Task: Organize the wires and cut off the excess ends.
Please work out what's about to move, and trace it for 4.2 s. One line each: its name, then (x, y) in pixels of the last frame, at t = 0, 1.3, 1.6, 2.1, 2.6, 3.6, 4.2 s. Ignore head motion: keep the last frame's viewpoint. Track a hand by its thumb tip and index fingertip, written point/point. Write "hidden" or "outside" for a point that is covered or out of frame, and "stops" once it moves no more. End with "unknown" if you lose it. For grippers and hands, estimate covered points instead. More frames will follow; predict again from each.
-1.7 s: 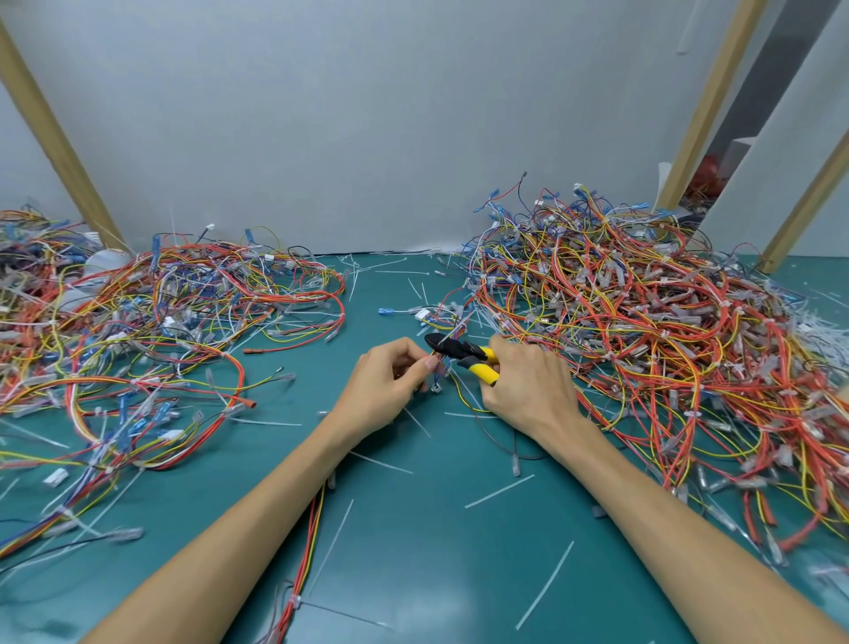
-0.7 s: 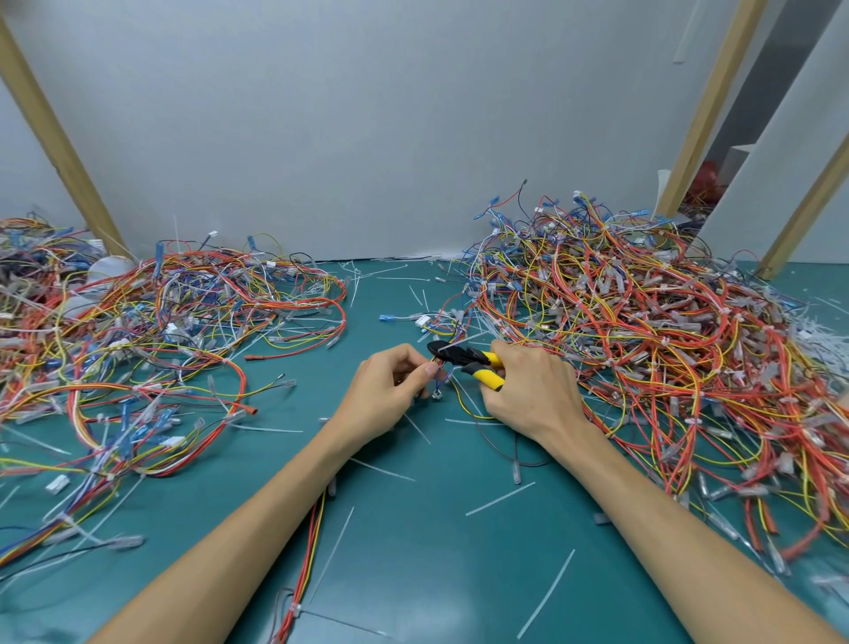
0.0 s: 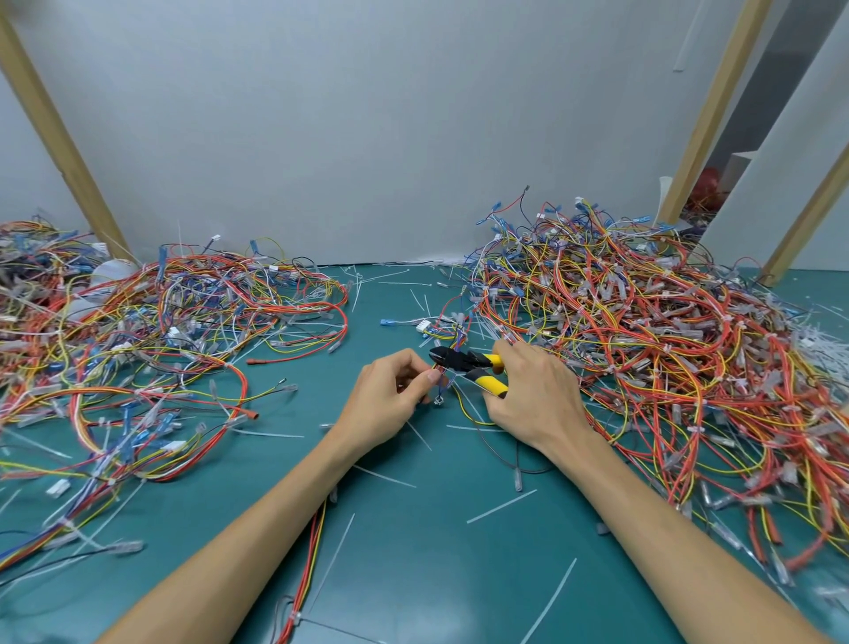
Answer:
yellow and black cutting pliers: (476, 367) (526, 332) (528, 331) (484, 354) (514, 340) (537, 338) (531, 336)
red and yellow wire harness with zip ties: (439, 374) (396, 374) (395, 374) (398, 386) (368, 378) (377, 385) (401, 363)
left hand: (438, 370)/(436, 386) (405, 355)/(411, 352) (404, 354)/(409, 350) (399, 347)/(412, 336) (381, 346)/(381, 325) (371, 399)/(370, 394) (412, 335)/(419, 344)
right hand: (483, 388)/(502, 370) (503, 343)/(515, 362) (500, 337)/(507, 361) (444, 388)/(463, 379) (473, 364)/(490, 361) (495, 354)/(510, 351) (494, 355)/(504, 353)

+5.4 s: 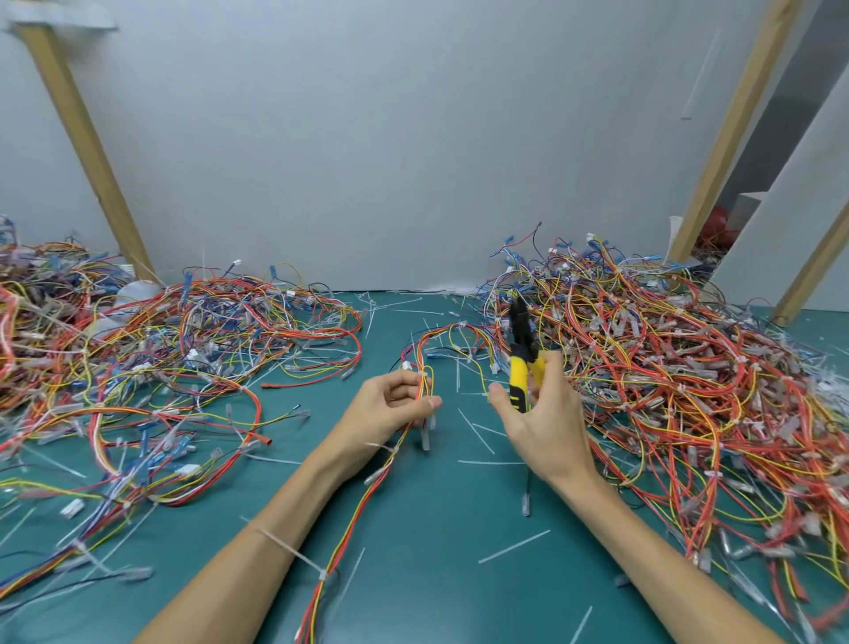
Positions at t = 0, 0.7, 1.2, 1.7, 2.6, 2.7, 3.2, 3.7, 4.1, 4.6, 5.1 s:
yellow and black cutting pliers: (521, 357) (508, 372) (517, 366) (490, 396) (473, 401) stops
red and yellow wire harness with zip ties: (419, 402) (427, 403) (424, 383) (420, 386) (430, 397) (430, 397) (433, 396) (436, 396) (439, 400) (432, 423) (426, 429)
left hand: (437, 403)/(434, 393) (449, 407)/(443, 415) (429, 378)/(436, 398) (421, 386)/(422, 416) (433, 395)/(419, 419) (434, 397)/(417, 419) (436, 396)/(422, 419) (440, 397)/(426, 420) (442, 390)/(446, 430) (448, 398)/(451, 413) (450, 402)/(439, 419)
right hand: (489, 387)/(523, 371) (492, 395)/(512, 372) (504, 389)/(528, 381) (498, 429)/(505, 389) (480, 434)/(491, 390) (481, 436)/(490, 391) (480, 437)/(493, 403) (485, 430)/(495, 413) (484, 428)/(498, 413) (484, 428)/(498, 416) (483, 429)/(490, 412)

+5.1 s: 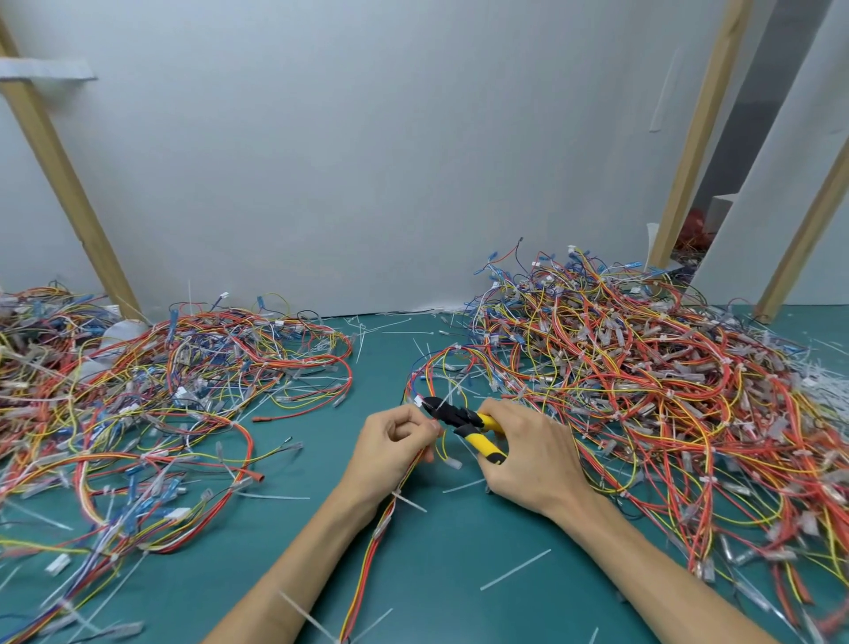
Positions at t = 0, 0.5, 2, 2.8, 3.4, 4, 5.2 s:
red and yellow wire harness with zip ties: (419, 453) (420, 454) (424, 448) (429, 458) (418, 447) (434, 429) (441, 420)
left hand: (442, 424)/(431, 443) (438, 426)/(431, 443) (441, 417)/(449, 428) (441, 435)/(445, 438) (435, 415)/(448, 430) (454, 422)/(446, 441) (442, 412)/(457, 430)

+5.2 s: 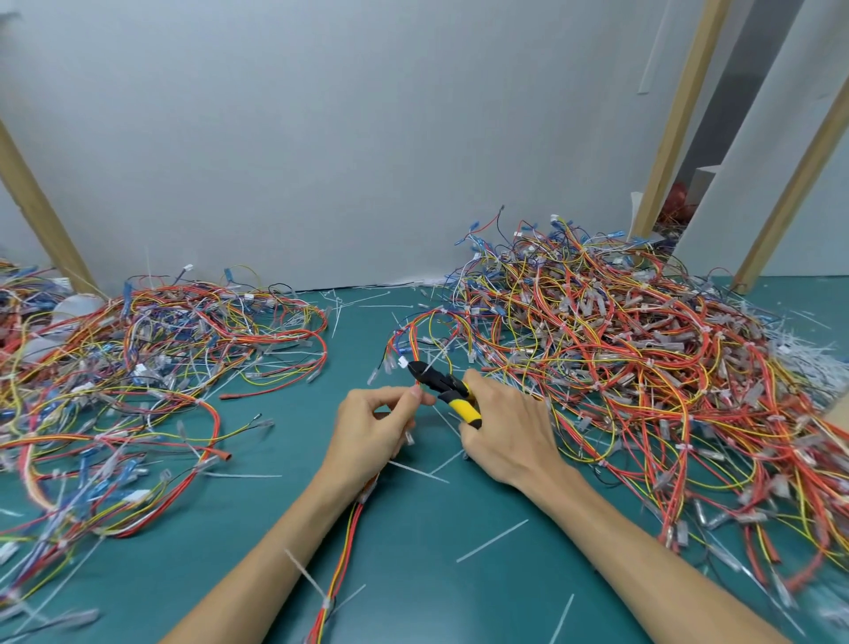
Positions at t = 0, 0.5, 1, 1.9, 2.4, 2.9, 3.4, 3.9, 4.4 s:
right hand: (464, 419)/(473, 404) (483, 425)/(484, 409) (485, 428)/(483, 402) (489, 429)/(491, 409) (479, 424)/(466, 372) (469, 416)/(464, 376) (475, 415)/(469, 379) (468, 418)/(469, 379) (461, 419)/(468, 385)

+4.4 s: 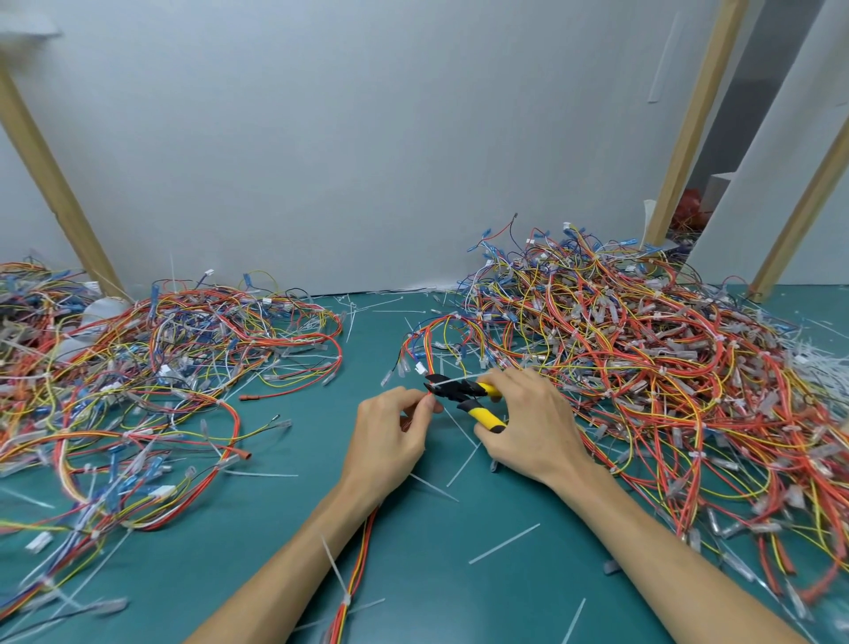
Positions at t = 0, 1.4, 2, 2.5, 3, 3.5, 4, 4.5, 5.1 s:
yellow and black cutting pliers: (474, 397) (473, 401) (473, 401) (472, 401) (474, 396) (476, 398) (473, 397) (478, 399) (517, 352)
left hand: (430, 396)/(443, 412) (434, 396)/(445, 414) (435, 396)/(446, 414) (434, 396)/(445, 413) (432, 395)/(445, 414) (434, 396)/(447, 415) (430, 393)/(445, 410) (439, 397)/(453, 416) (415, 384)/(432, 384)
right hand: (474, 423)/(480, 390) (472, 420)/(492, 413) (471, 420)/(490, 410) (471, 421)/(490, 413) (476, 424)/(483, 385) (473, 420)/(484, 394) (467, 409)/(489, 402) (470, 409)/(497, 410) (493, 354)/(526, 371)

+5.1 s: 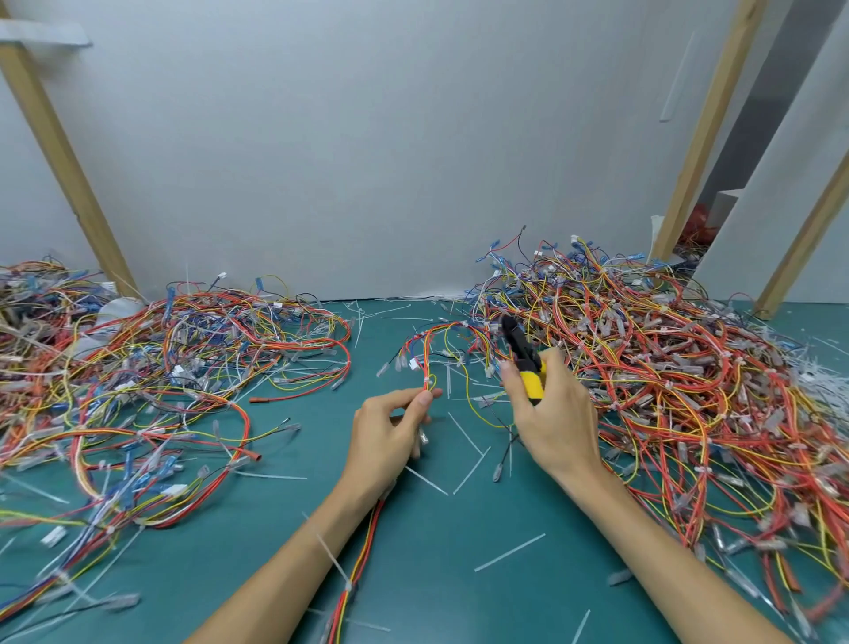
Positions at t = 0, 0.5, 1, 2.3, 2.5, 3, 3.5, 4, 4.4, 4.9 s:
yellow and black cutting pliers: (525, 363) (532, 380) (476, 419) (489, 412) (491, 411) (509, 396) (506, 395) (504, 393) (508, 392) (529, 376)
red and yellow wire harness with zip ties: (426, 392) (409, 422) (417, 408) (416, 402) (405, 396) (451, 400) (454, 403) (447, 389) (454, 406) (430, 412)
left hand: (424, 391)/(440, 392) (403, 393)/(417, 376) (400, 381)/(401, 374) (409, 390)/(427, 389) (402, 381)/(419, 380) (429, 434)/(430, 427) (446, 418)/(446, 429) (443, 394)/(460, 399) (463, 410)/(480, 407) (437, 404)/(428, 412)
right hand: (502, 364)/(534, 382) (502, 376)/(505, 394) (451, 436)/(430, 437) (461, 427)/(434, 408) (463, 425)/(438, 410) (485, 409)/(459, 393) (473, 408)/(456, 377) (470, 410)/(455, 369) (473, 412)/(458, 371) (494, 395)/(523, 380)

